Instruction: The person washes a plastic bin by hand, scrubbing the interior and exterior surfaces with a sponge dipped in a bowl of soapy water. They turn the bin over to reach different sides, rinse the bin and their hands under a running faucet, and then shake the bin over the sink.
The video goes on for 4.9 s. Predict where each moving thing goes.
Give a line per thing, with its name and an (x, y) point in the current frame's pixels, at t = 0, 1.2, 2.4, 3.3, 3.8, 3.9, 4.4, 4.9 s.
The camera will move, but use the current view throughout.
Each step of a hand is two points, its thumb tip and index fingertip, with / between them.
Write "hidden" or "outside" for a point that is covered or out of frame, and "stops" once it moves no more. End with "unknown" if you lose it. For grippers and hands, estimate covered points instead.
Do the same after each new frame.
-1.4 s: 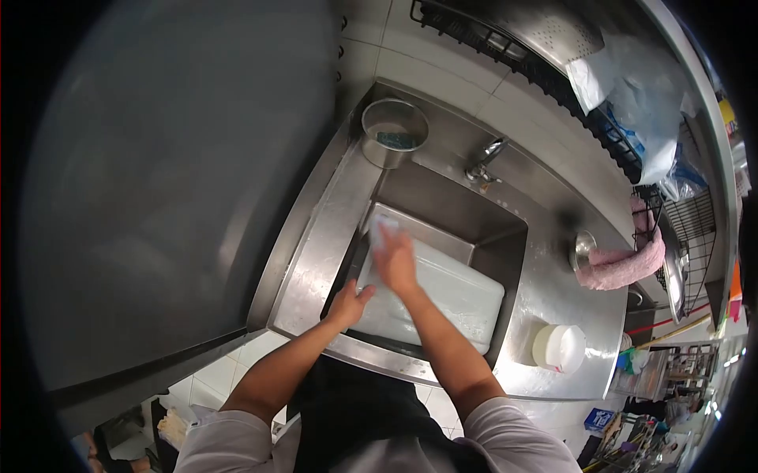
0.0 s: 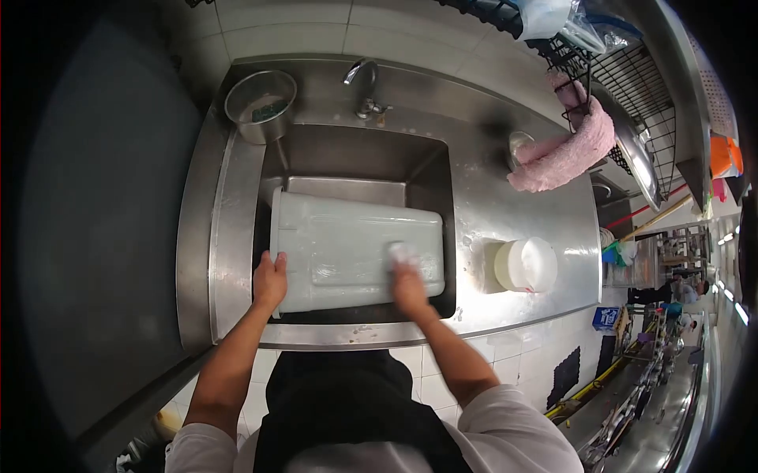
blue and green sponge: (400, 254) (439, 218) (331, 270) (312, 220) (325, 252) (336, 252) (385, 252) (370, 272)
right hand: (394, 272)/(392, 252) (425, 223)/(434, 220) (344, 285)/(323, 267) (319, 239)/(307, 214) (337, 267)/(321, 247) (342, 268)/(325, 251) (390, 272)/(381, 253) (378, 285)/(370, 268)

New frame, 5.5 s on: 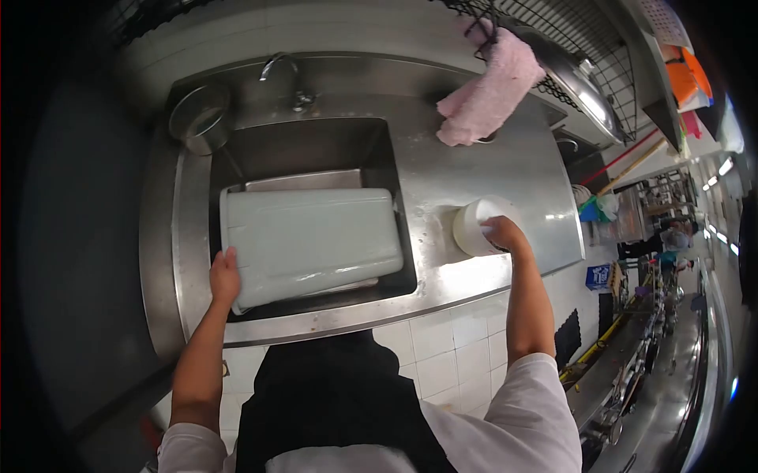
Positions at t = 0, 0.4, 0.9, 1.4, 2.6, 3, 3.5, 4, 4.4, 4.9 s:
light gray plastic bin: (311, 242) (309, 235) (307, 238) (305, 235) (301, 233) (299, 232) (304, 234) (304, 222) (311, 226) (303, 224)
blue and green sponge: (487, 229) (408, 236) (384, 248) (388, 246) (317, 250) (357, 229) (336, 260) (383, 225) (485, 211) (486, 217)
left hand: (227, 247)/(224, 254) (230, 239)/(226, 246) (232, 242)/(230, 250) (233, 242)/(230, 251) (233, 242)/(230, 249) (232, 242)/(230, 250) (234, 243)/(229, 249) (234, 253)/(226, 261) (230, 179)/(222, 191) (226, 204)/(221, 210)
right hand: (486, 230)/(486, 220) (413, 241)/(412, 225) (370, 256)/(365, 246) (386, 250)/(384, 245) (315, 272)/(308, 249) (353, 244)/(343, 222) (341, 278)/(326, 258) (389, 236)/(383, 216) (485, 219)/(488, 200) (493, 210)/(487, 197)

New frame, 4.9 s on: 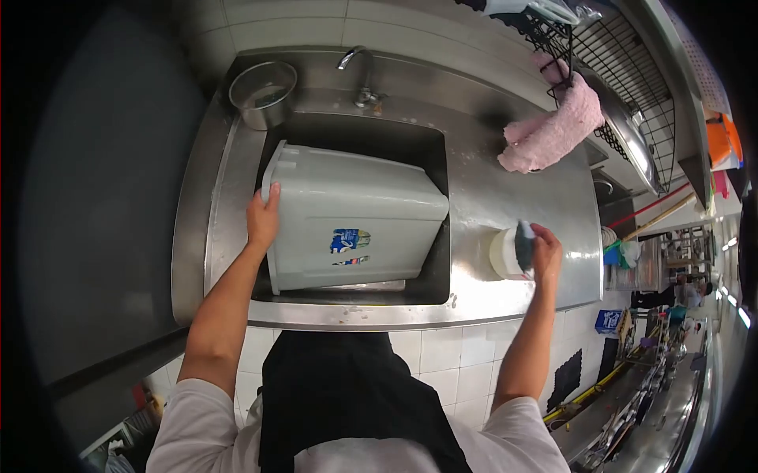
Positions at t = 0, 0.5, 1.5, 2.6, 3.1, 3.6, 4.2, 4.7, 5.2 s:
blue and green sponge: (525, 244) (427, 222) (344, 173) (402, 179) (360, 198) (344, 207) (343, 223) (403, 210) (398, 239)
left hand: (278, 181)/(270, 186) (280, 175)/(274, 187) (280, 169)/(282, 186) (279, 174)/(277, 199) (287, 186)/(276, 194) (286, 214)/(275, 216) (285, 225)/(274, 228) stops
right hand: (533, 238)/(528, 225) (412, 231)/(434, 206) (352, 188)/(346, 169) (400, 188)/(400, 170) (360, 214)/(355, 190) (353, 217)/(349, 199) (352, 238)/(340, 218) (401, 222)/(406, 202) (400, 249)/(404, 226)

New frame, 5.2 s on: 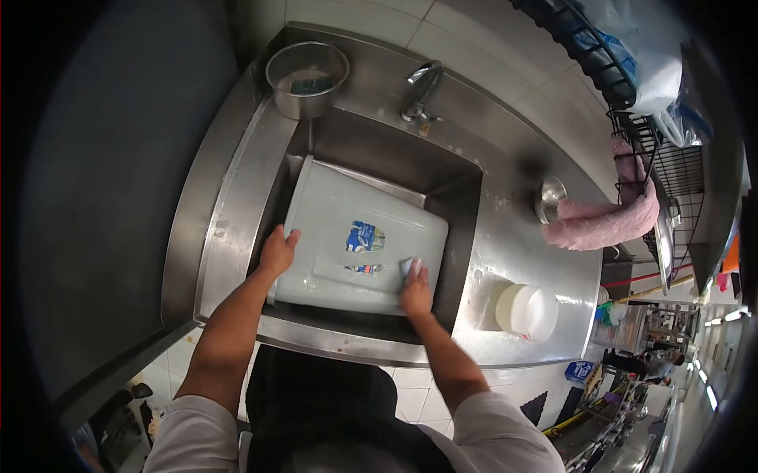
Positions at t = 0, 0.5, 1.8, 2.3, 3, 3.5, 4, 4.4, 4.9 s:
blue and green sponge: (411, 268) (364, 279) (406, 286) (424, 292) (422, 284) (439, 241) (426, 227) (385, 293) (428, 292)
left hand: (297, 229)/(284, 230) (297, 228)/(285, 226) (295, 240)/(284, 241) (296, 239)/(282, 242) (295, 239)/(286, 242) (297, 240)/(283, 243) (295, 243)/(283, 245) (296, 237)/(281, 242) (289, 262)/(273, 263)
right hand: (410, 279)/(420, 257) (372, 288)/(370, 267) (394, 300)/(402, 283) (411, 303)/(411, 300) (416, 288)/(421, 285) (431, 252)/(440, 243) (414, 236)/(424, 222) (383, 304)/(382, 280) (427, 303)/(433, 282)

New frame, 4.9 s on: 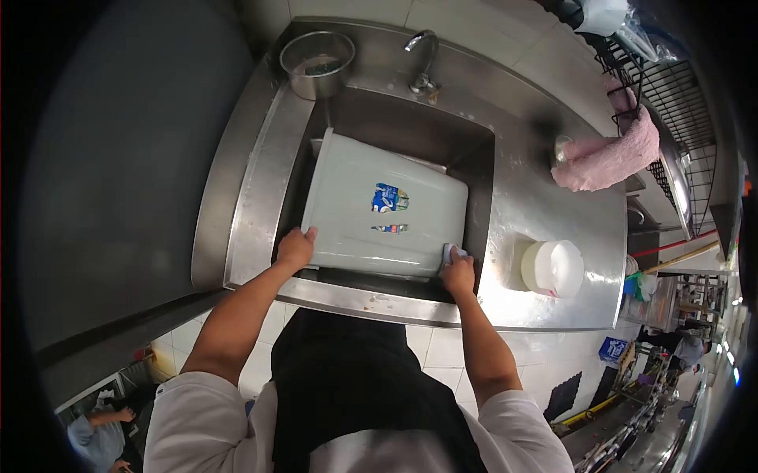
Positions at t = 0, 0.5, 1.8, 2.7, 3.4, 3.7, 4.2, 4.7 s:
light gray plastic bin: (386, 210) (383, 201) (385, 225) stops
blue and green sponge: (451, 253) (426, 198) (413, 179) (395, 207) (392, 217) (481, 246) (572, 272) (531, 253)
left hand: (314, 226)/(299, 230) (326, 158)/(319, 161) (330, 145)/(316, 153) (331, 146)/(315, 153) (326, 159)/(310, 160) (324, 165)/(309, 167) stops
right hand: (451, 264)/(456, 243) (419, 210)/(421, 189) (410, 189)/(411, 172) (393, 218)/(399, 201) (388, 231)/(389, 216) (491, 241)/(487, 232) (578, 269)/(583, 255) (543, 260)/(544, 256)

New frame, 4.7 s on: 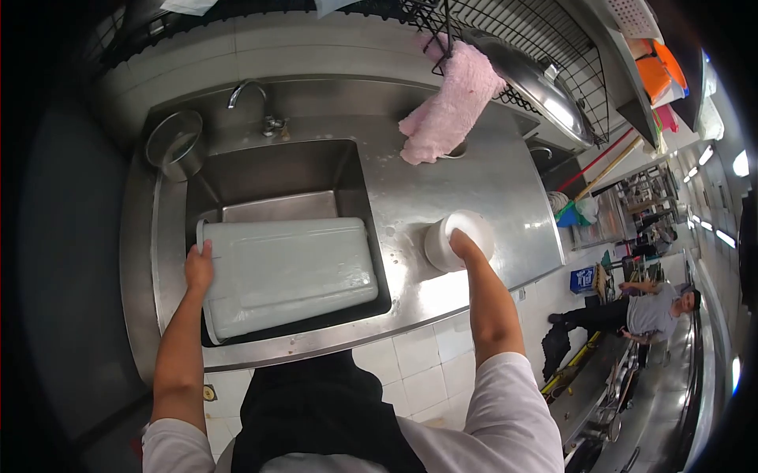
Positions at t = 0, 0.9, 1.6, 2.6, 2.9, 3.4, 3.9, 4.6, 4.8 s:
light gray plastic bin: (288, 273) (280, 269) (276, 269) (283, 272) (282, 274) (278, 276) (278, 271) (276, 271) (272, 268)
blue and green sponge: (424, 240) (317, 245) (238, 257) (250, 261) (328, 241) (340, 235) (302, 221) (220, 233) (239, 264)
right hand: (448, 238)/(449, 233) (308, 252)/(314, 232) (242, 271)/(237, 246) (257, 272)/(252, 258) (321, 257)/(321, 235) (322, 255)/(317, 234) (294, 238)/(290, 215) (228, 251)/(218, 234) (245, 277)/(233, 266)

